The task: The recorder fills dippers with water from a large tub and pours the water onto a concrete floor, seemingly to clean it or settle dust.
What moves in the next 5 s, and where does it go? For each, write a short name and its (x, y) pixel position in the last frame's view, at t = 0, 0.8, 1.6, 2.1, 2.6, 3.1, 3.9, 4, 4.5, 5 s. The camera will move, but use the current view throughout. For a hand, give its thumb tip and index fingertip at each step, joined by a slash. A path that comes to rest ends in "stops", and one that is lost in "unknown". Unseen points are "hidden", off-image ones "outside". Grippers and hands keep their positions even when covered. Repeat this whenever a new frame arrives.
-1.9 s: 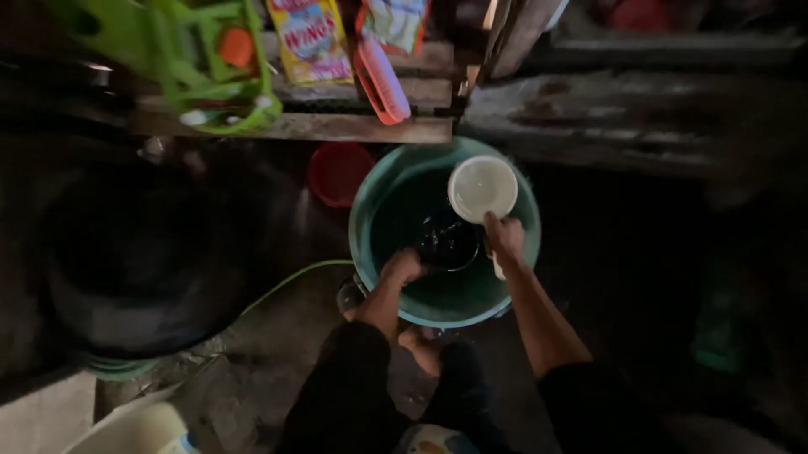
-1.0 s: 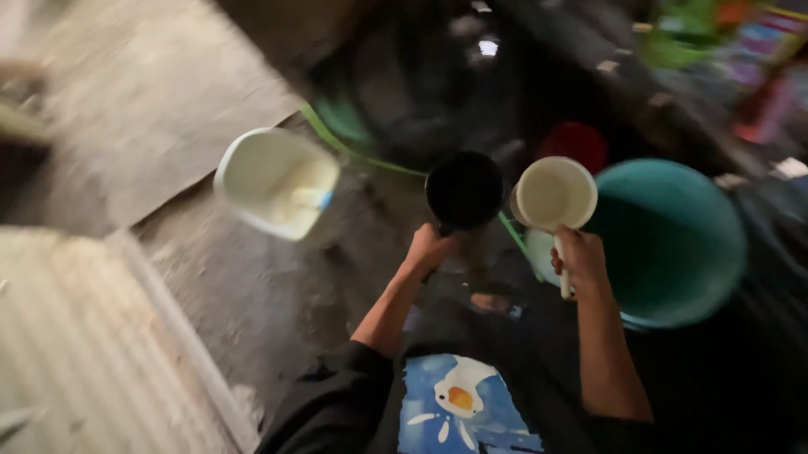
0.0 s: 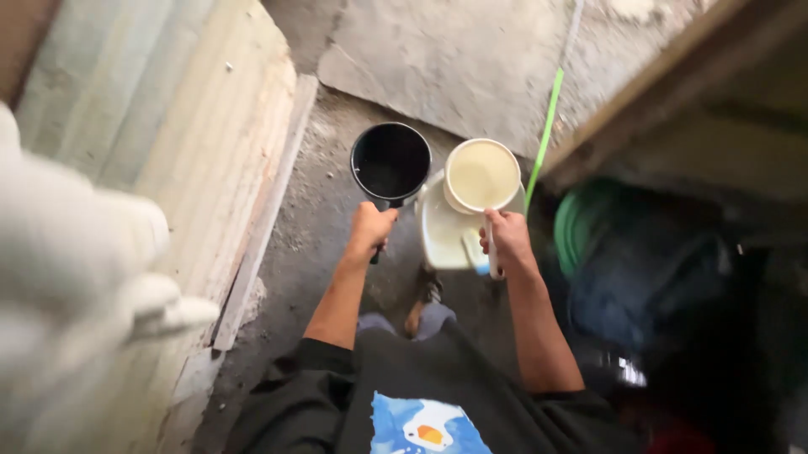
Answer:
black plastic dipper: (390, 161) outside outside outside outside outside outside outside outside outside
white plastic dipper: (482, 177) outside outside outside outside outside outside outside outside outside
left hand: (395, 209)/(388, 226) outside outside outside outside outside outside outside outside outside
right hand: (486, 206)/(482, 217) outside outside outside outside outside outside outside outside outside

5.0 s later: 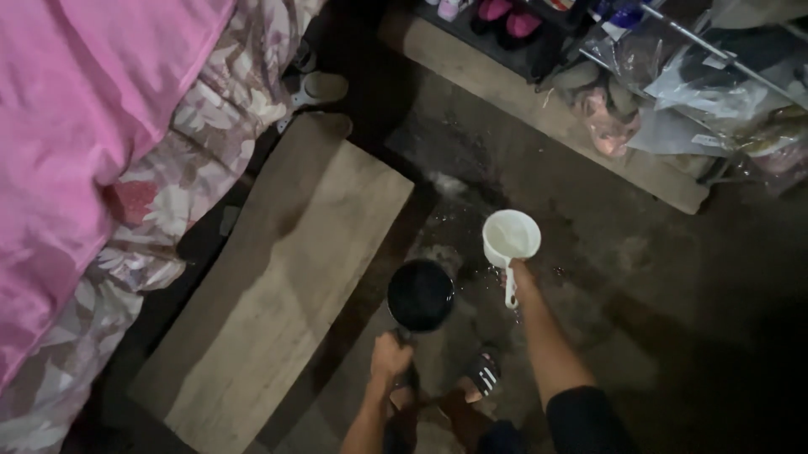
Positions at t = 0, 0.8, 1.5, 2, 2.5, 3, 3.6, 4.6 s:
black plastic dipper: (420, 296) (467, 284) (500, 305) (498, 314) (504, 332) (570, 431) outside (559, 364)
white plastic dipper: (511, 238) (623, 293) (677, 384) (724, 368) outside outside stops
left hand: (411, 346)/(401, 344) (448, 330)/(437, 324) (482, 346)/(469, 342) (482, 361)/(465, 358) (471, 381)/(457, 376) outside outside outside/(435, 422)
right hand: (509, 259)/(504, 263) (603, 296)/(603, 294) (658, 375)/(660, 373) (650, 371)/(664, 367) outside outside outside (552, 383)/(551, 395)

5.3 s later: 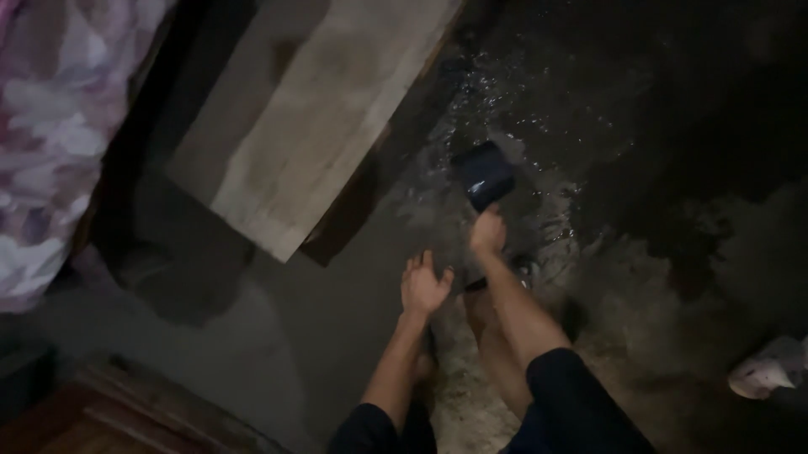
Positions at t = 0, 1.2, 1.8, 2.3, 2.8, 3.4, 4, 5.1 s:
black plastic dipper: (484, 175) (781, 271) outside outside outside outside outside outside
left hand: (449, 269)/(427, 250) (764, 378)/(751, 366) (769, 380)/(750, 359) outside outside outside outside outside
right hand: (483, 219)/(492, 212) outside outside outside outside outside outside outside

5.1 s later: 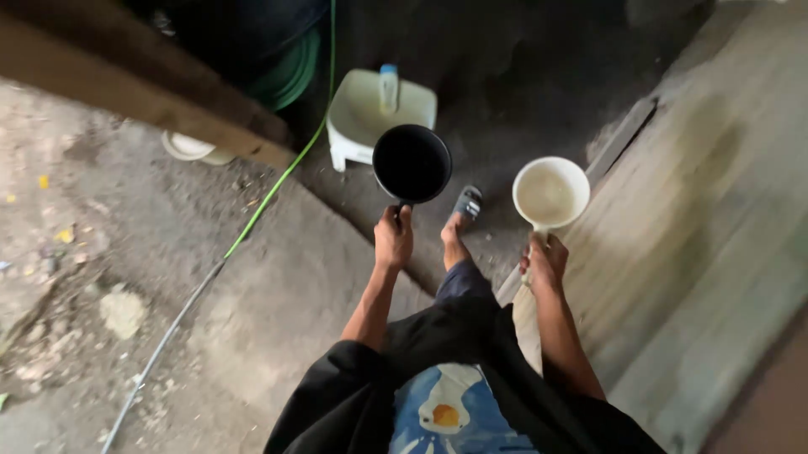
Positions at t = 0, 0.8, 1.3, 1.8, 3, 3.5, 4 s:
black plastic dipper: (412, 164) outside outside outside outside outside outside
white plastic dipper: (550, 194) outside outside outside outside outside outside
left hand: (405, 204)/(401, 214) outside outside outside outside outside outside
right hand: (529, 230)/(530, 236) outside outside outside outside outside outside

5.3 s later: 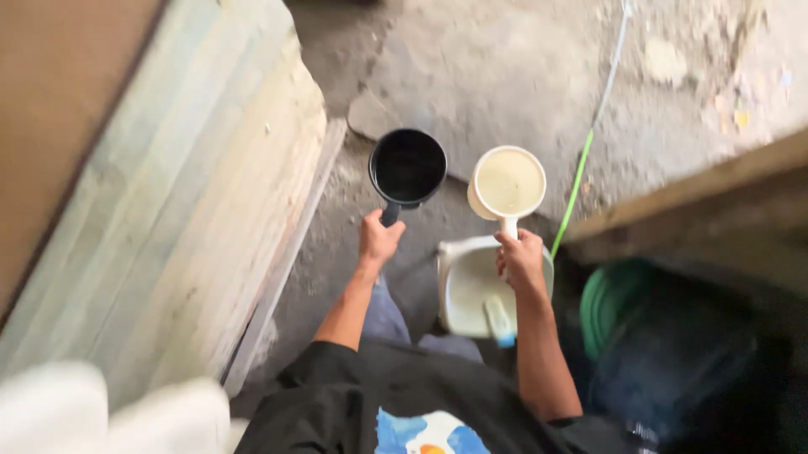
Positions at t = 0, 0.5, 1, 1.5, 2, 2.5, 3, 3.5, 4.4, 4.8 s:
black plastic dipper: (408, 166) outside outside outside outside outside outside outside outside (9, 138)
white plastic dipper: (508, 184) outside outside outside outside outside outside outside outside outside
left hand: (400, 220)/(390, 224) (365, 47)/(355, 53) outside outside outside outside outside outside outside/(8, 99) (13, 104)/(22, 108)
right hand: (497, 232)/(501, 239) (445, 46)/(447, 54) outside outside outside outside outside outside outside/(6, 134) outside

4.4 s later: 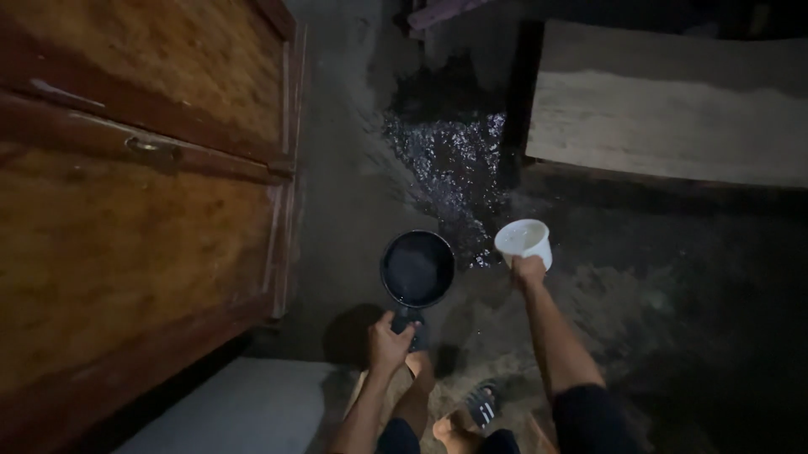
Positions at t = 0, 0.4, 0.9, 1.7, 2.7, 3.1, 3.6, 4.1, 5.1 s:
black plastic dipper: (418, 269) (405, 263) (381, 260) (359, 274) (419, 285) (613, 389) outside outside (593, 429)
white plastic dipper: (524, 243) (534, 227) (482, 202) (467, 199) (621, 273) outside outside outside hidden
left hand: (416, 323)/(403, 323) (400, 318)/(392, 314) (383, 318)/(378, 316) (369, 328)/(361, 328) (414, 357)/(404, 353) outside/(546, 439) outside outside (585, 409)/(593, 367)
right hand: (518, 255)/(518, 263) (534, 250)/(532, 253) (465, 228)/(471, 233) (451, 227)/(463, 234) (575, 336)/(584, 331) outside outside outside (583, 420)/(569, 420)

